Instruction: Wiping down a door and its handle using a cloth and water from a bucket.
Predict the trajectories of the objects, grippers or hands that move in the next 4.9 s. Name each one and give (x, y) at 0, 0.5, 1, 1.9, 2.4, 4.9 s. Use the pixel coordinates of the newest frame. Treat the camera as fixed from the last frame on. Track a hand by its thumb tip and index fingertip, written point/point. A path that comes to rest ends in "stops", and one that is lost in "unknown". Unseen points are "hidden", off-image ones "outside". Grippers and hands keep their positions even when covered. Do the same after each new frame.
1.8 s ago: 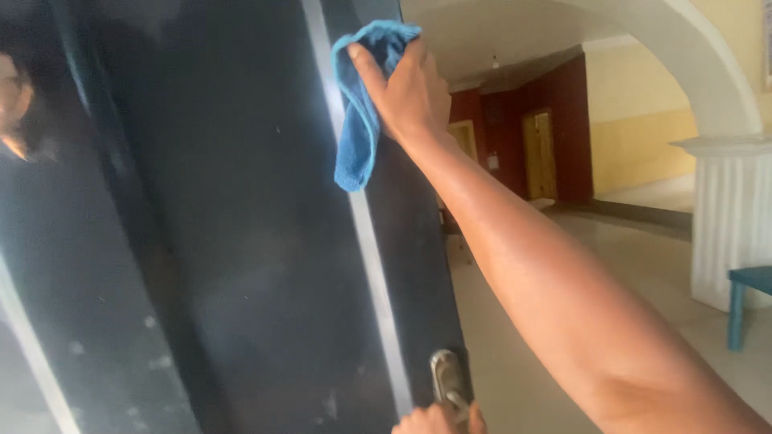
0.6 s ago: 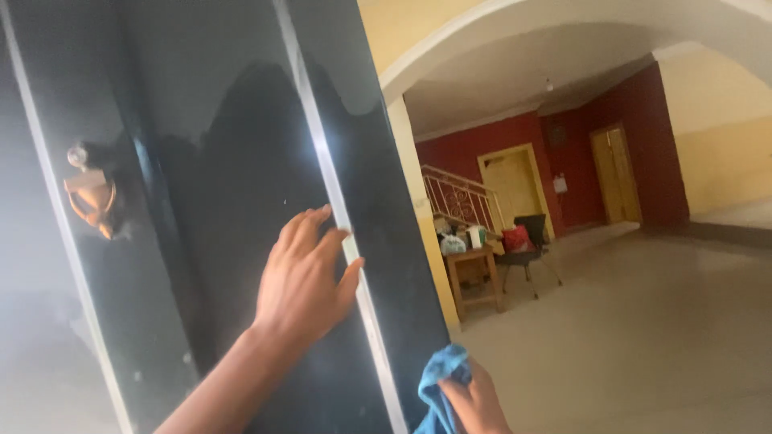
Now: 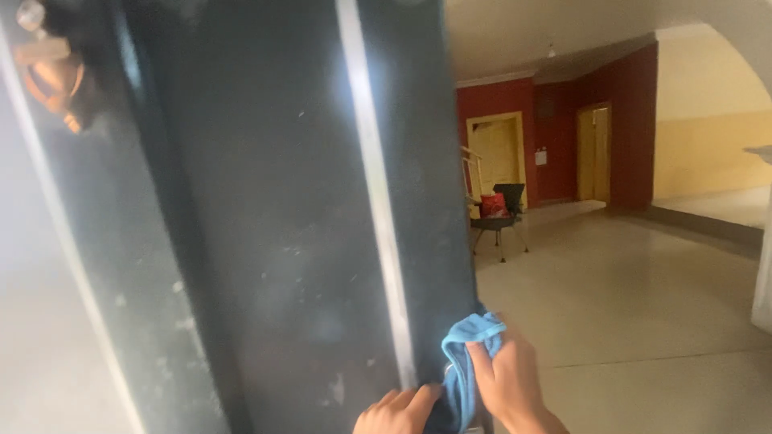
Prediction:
blue cloth: (464, 359) (354, 342) outside outside (332, 428) outside
left hand: (433, 413)/(435, 401) (330, 391)/(339, 378) (315, 433)/(326, 419) unknown
right hand: (467, 339)/(474, 339) (366, 358)/(359, 327) (386, 423)/(368, 422) outside outside unknown

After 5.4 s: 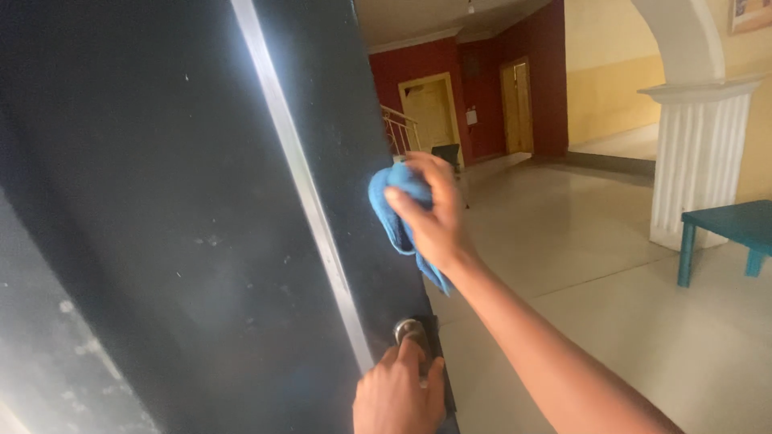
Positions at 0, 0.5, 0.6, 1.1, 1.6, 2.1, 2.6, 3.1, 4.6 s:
blue cloth: (399, 205) (390, 219) (395, 239) (413, 291) (414, 276) (455, 332) (394, 251) (409, 296) (410, 316)
left hand: (436, 364)/(418, 359) (419, 352)/(407, 347) (416, 352)/(406, 353) (421, 357)/(402, 345) (414, 354)/(399, 357) (419, 354)/(405, 353) (425, 351)/(410, 360) (427, 366)/(414, 367) (418, 375)/(406, 377)
right hand: (400, 193)/(408, 171) (386, 217)/(384, 223) (391, 236)/(391, 248) (408, 286)/(407, 300) (414, 280)/(408, 286) (457, 317)/(437, 311) (389, 249)/(385, 253) (412, 293)/(409, 286) (405, 308)/(419, 301)

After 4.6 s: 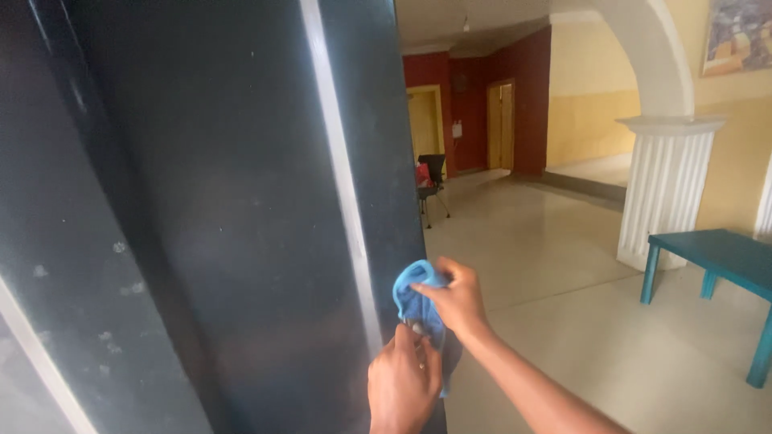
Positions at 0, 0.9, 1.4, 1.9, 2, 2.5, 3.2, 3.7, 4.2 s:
blue cloth: (419, 297) (422, 315) (440, 321) (440, 362) (449, 375) (447, 355) (388, 379) (383, 317) (446, 391)
left hand: (429, 346)/(417, 347) (431, 347)/(418, 343) (432, 348)/(419, 351) (428, 356)/(415, 354) (424, 353)/(414, 352) (335, 377)/(333, 344) (301, 381)/(299, 374) (342, 370)/(341, 366) (401, 344)/(397, 332)
right hand: (415, 289)/(428, 283) (422, 312)/(434, 309) (436, 328)/(431, 322) (428, 340)/(430, 329) (433, 331)/(436, 318) (377, 394)/(372, 370) (397, 375)/(394, 360) (380, 312)/(388, 329) (447, 353)/(459, 345)

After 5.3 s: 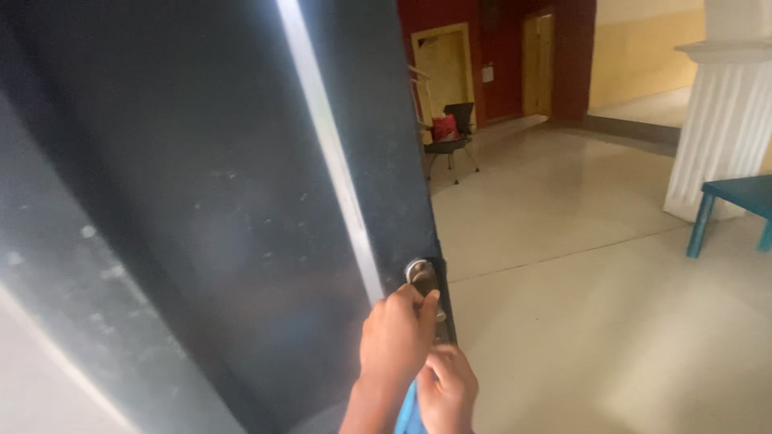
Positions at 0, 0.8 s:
blue cloth: (410, 412) (447, 347)
right hand: (419, 358)/(423, 347) (452, 347)/(455, 332)

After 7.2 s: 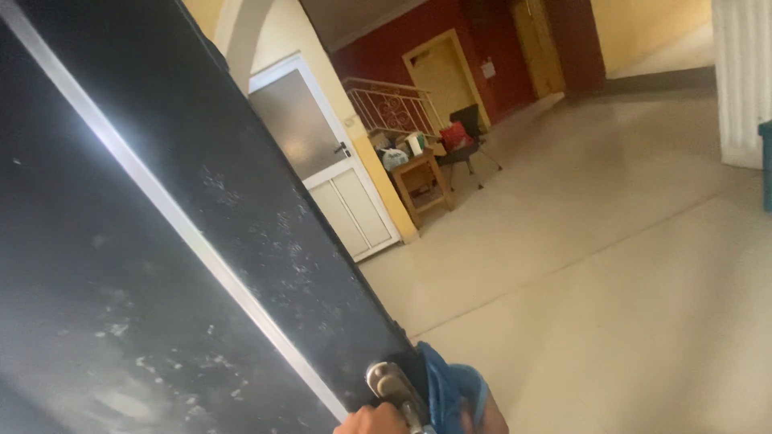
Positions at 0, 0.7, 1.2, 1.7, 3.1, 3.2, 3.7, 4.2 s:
blue cloth: (451, 388) (469, 421) (437, 387) (450, 404) outside (450, 428) outside (448, 386)
left hand: (401, 416)/(390, 418) outside outside outside outside outside outside outside
right hand: (435, 360)/(432, 344) (469, 389)/(465, 384) (442, 350)/(435, 367) (447, 379)/(437, 380) (468, 407)/(469, 412) (455, 385)/(443, 379) outside/(484, 423) (444, 383)/(434, 375)

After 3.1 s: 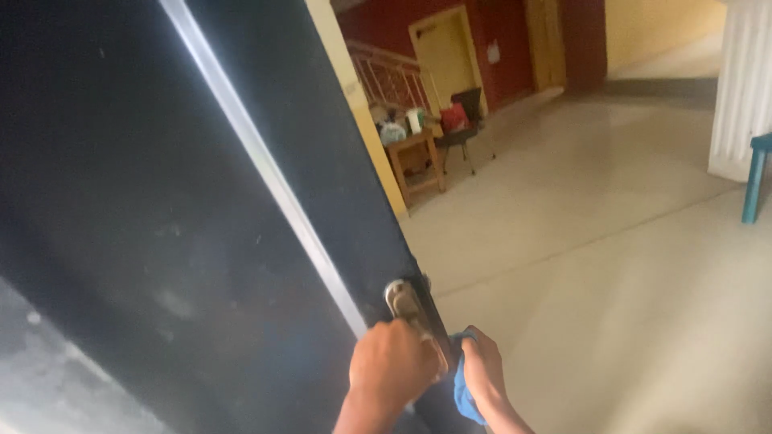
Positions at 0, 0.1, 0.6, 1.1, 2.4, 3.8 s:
blue cloth: (464, 383) (451, 345) (471, 380) (456, 306) (490, 381) (462, 411)
left hand: (421, 348)/(410, 358) (422, 341)/(407, 358) (429, 347)/(409, 354) (435, 344)/(411, 349) (428, 341)/(405, 355) (438, 337)/(412, 350)
right hand: (464, 335)/(464, 341) (459, 310)/(448, 307) (477, 360)/(476, 350) (453, 304)/(445, 297) (463, 361)/(449, 351) (440, 392)/(452, 382)

